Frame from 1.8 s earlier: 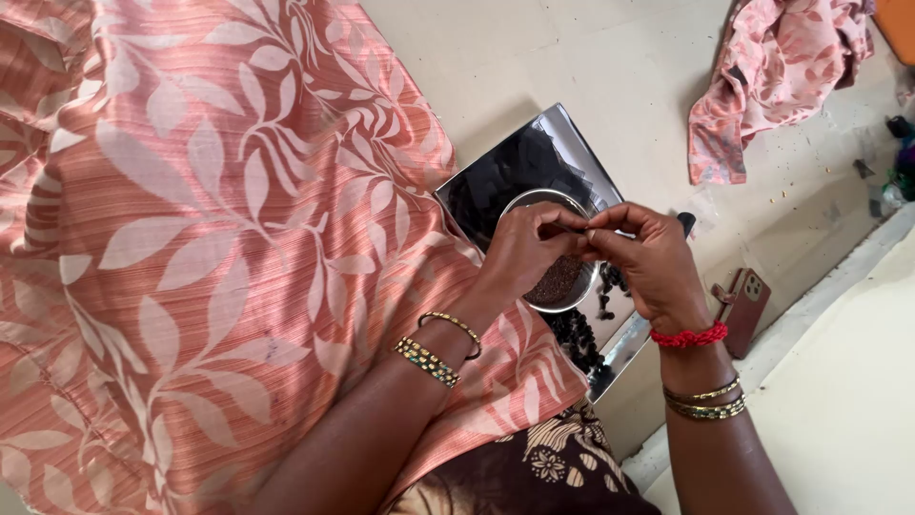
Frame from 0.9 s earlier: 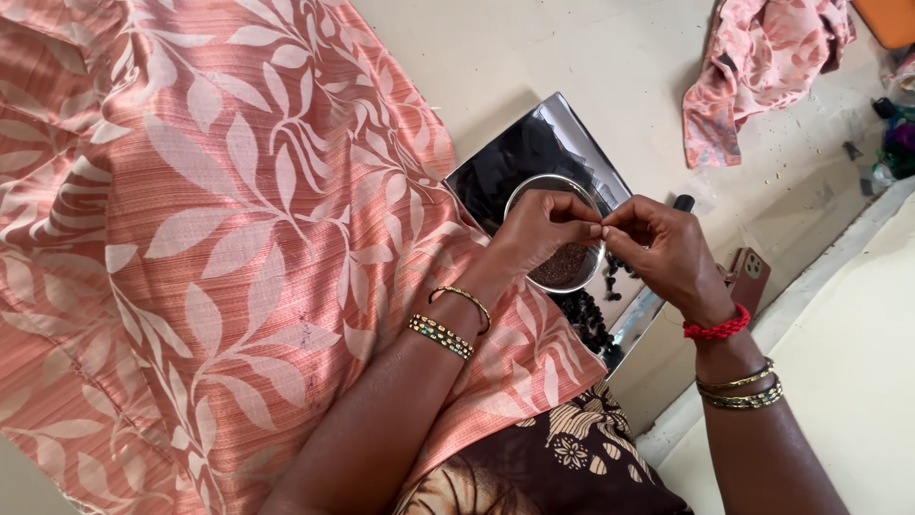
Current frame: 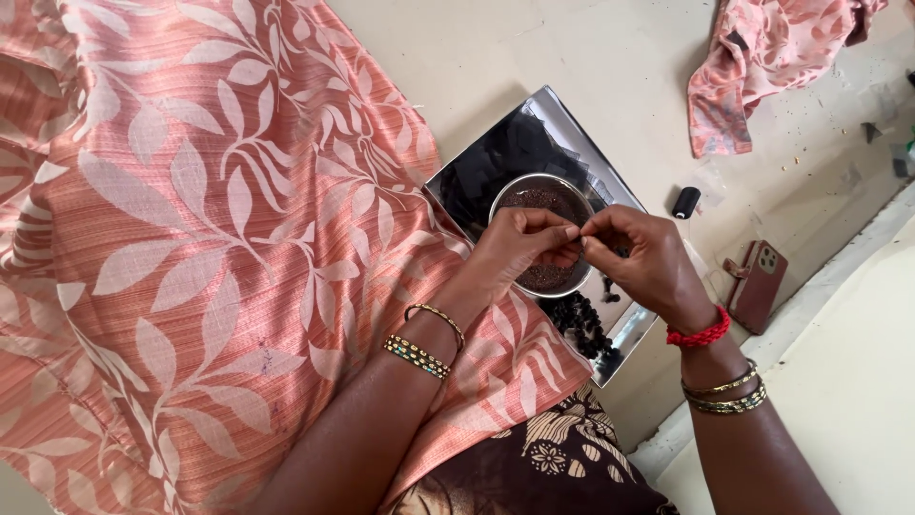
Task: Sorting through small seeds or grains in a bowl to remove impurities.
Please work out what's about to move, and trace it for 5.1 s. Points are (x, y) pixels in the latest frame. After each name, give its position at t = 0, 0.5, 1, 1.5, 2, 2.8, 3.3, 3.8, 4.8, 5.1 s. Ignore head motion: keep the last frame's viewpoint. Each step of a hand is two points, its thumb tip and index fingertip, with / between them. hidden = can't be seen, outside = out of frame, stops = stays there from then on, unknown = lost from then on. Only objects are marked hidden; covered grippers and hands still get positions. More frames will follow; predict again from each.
small black sheer fabric piece: (579, 236) (576, 247) (562, 244) (562, 250) hidden hidden hidden hidden hidden hidden
small black sheer fabric piece: hidden hidden hidden hidden hidden (559, 149) (502, 208) (508, 211) (508, 229) (511, 227)
left hand: (570, 228)/(576, 232) (569, 253)/(573, 245) (555, 239)/(559, 244) (556, 254)/(560, 250) (533, 265)/(534, 252) (522, 252)/(524, 246) (494, 207)/(493, 210) (496, 208)/(499, 204) (501, 231)/(510, 222) (507, 233)/(516, 224)
right hand: (586, 243)/(588, 239) (584, 243)/(582, 245) (567, 254)/(571, 248) (566, 244)/(565, 247) (593, 216)/(594, 214) (553, 154)/(559, 149) (509, 214)/(511, 190) (527, 209)/(528, 197) (545, 240)/(540, 233) (526, 227)/(521, 219)

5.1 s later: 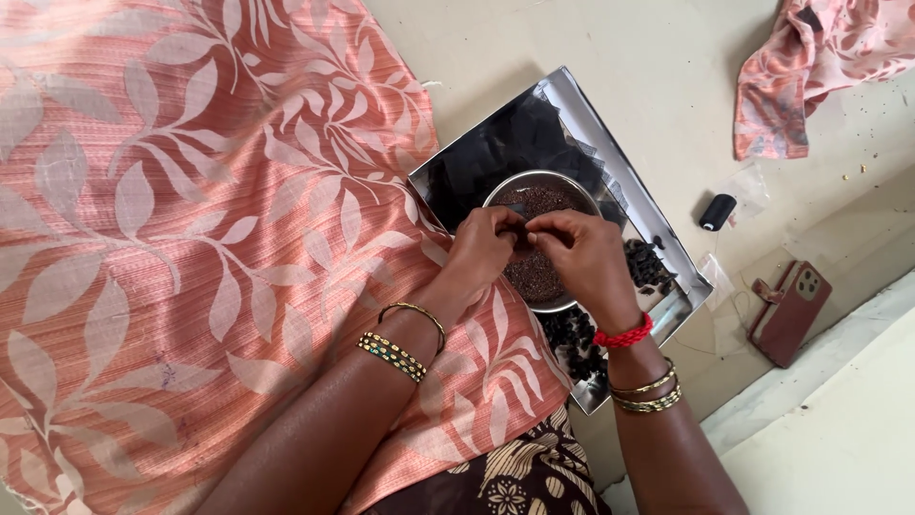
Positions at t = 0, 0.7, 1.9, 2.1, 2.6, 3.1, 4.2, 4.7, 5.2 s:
left hand: (518, 235)/(529, 225) (516, 231)/(526, 223) (516, 229)/(521, 223) (515, 232)/(523, 226) (517, 233)/(524, 223) (519, 233)/(524, 222) (517, 231)/(512, 220) (514, 225)/(513, 218) (515, 214)/(525, 203)
right hand: (535, 234)/(530, 224) (544, 238)/(542, 224) (542, 266)/(544, 264) (544, 242)/(542, 244) (555, 239)/(555, 229) (541, 237)/(540, 229) (524, 251)/(523, 233) (525, 247)/(522, 230) (556, 230)/(550, 222)

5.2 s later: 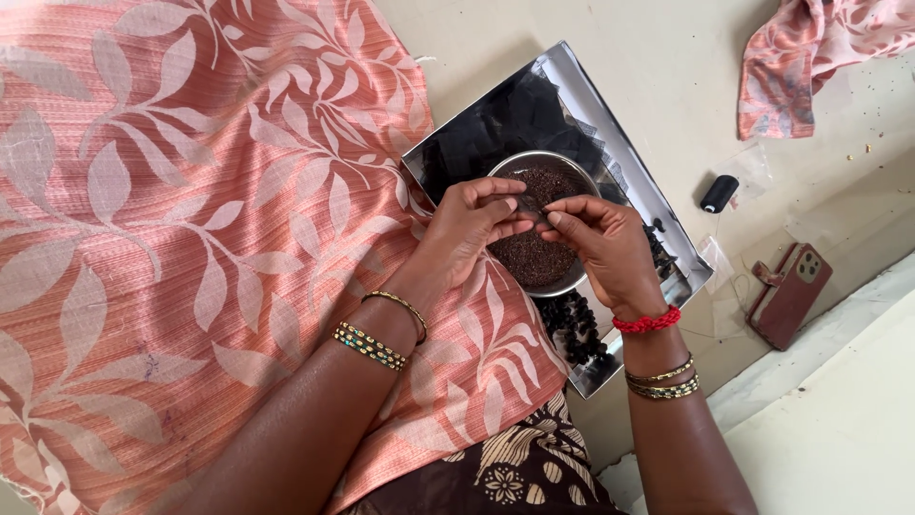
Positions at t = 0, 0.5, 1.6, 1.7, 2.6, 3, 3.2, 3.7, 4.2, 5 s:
left hand: (514, 199)/(525, 188) (515, 204)/(520, 195) (516, 215)/(521, 207) (519, 215)/(526, 203) (519, 214)/(519, 212) stops
right hand: (557, 216)/(551, 208) (539, 217)/(533, 207) (540, 222)/(530, 216) (540, 223)/(531, 214) (542, 222)/(534, 214) (540, 224)/(532, 214) (534, 231)/(527, 213) (546, 225)/(542, 215) (541, 221)/(534, 213) (528, 234)/(525, 218)

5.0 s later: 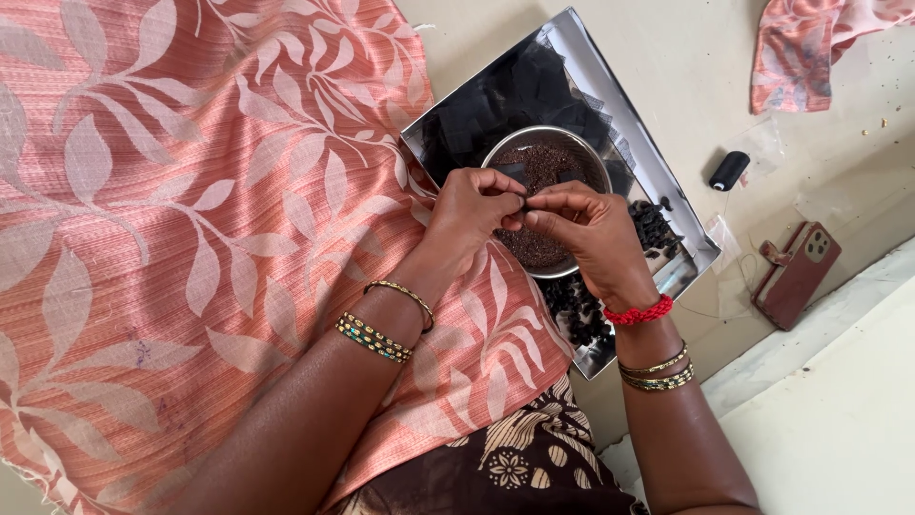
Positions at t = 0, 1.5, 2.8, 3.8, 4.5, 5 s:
small black sheer fabric piece: (525, 209) (548, 212) (560, 217) (569, 213) (573, 216) (569, 204)
left hand: (522, 196)/(523, 195) (537, 201)/(538, 197) (551, 209)/(561, 204) (555, 220)/(561, 207) (563, 220)/(574, 203) (548, 196)/(565, 194)
right hand: (533, 221)/(531, 204) (546, 244)/(534, 209) (572, 226)/(558, 211) (579, 208)/(570, 206) (584, 213)/(577, 202) (585, 204)/(600, 180)

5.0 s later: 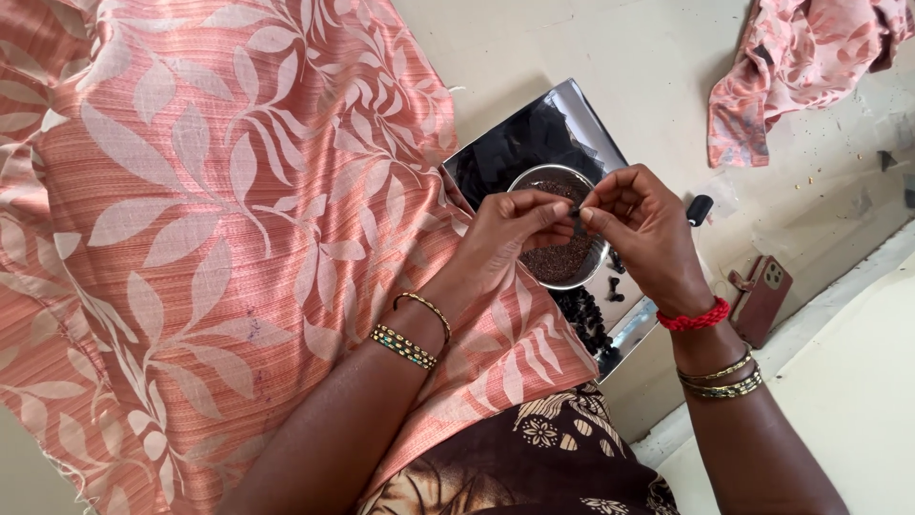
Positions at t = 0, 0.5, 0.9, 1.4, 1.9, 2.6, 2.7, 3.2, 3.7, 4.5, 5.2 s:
small black sheer fabric piece: (575, 212) (575, 217) (576, 213) (568, 217) (562, 217) (588, 241) (611, 249) hidden hidden hidden hidden
left hand: (559, 206)/(570, 206) (568, 224)/(575, 212) (567, 211)/(564, 182) (564, 226)/(565, 220) (554, 212)/(564, 217) (530, 243)/(535, 221) (508, 218)/(514, 210) (496, 213)/(504, 207) stops
right hand: (587, 211)/(597, 193) (591, 213)/(590, 203) (585, 211)/(591, 198) (576, 218)/(585, 205) (570, 215)/(589, 200) (591, 240)/(601, 231) (618, 251)/(623, 245) (598, 239)/(594, 240) (551, 250)/(548, 239) (568, 251)/(558, 244) (508, 250)/(506, 235)

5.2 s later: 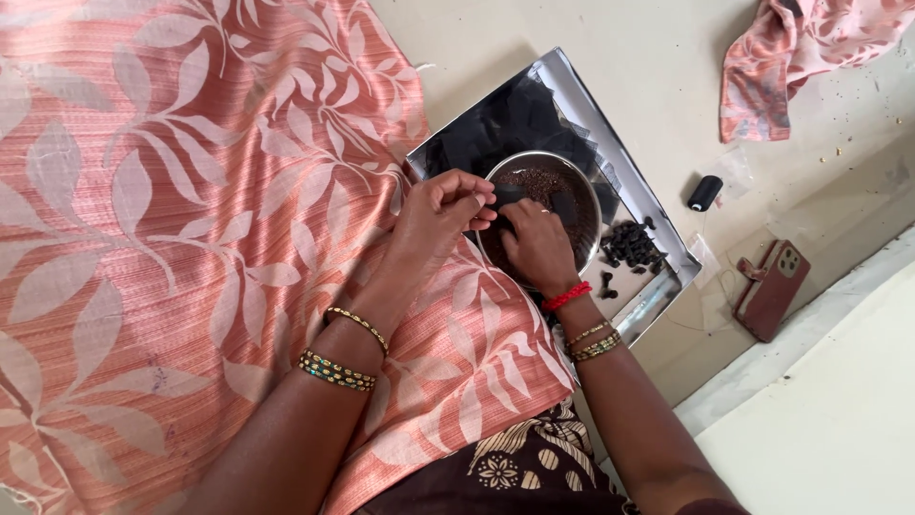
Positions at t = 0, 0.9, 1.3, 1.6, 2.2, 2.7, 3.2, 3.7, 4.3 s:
small black sheer fabric piece: (503, 212) (520, 213) (513, 209) (513, 211) (523, 211) (521, 211) (527, 216) stops
left hand: (481, 195)/(492, 189) (515, 200)/(518, 200) (503, 198)/(513, 195) (503, 204)/(512, 198) (520, 218)/(536, 205) (520, 219)/(535, 209) (520, 217)/(534, 204) (524, 219)/(533, 208) (520, 212)/(531, 210)
right hand: (504, 230)/(502, 214) (540, 229)/(536, 219) (524, 260)/(512, 246) (548, 243)/(541, 235) (538, 214)/(530, 207) (537, 212)/(531, 198) (550, 219)/(543, 206) stops

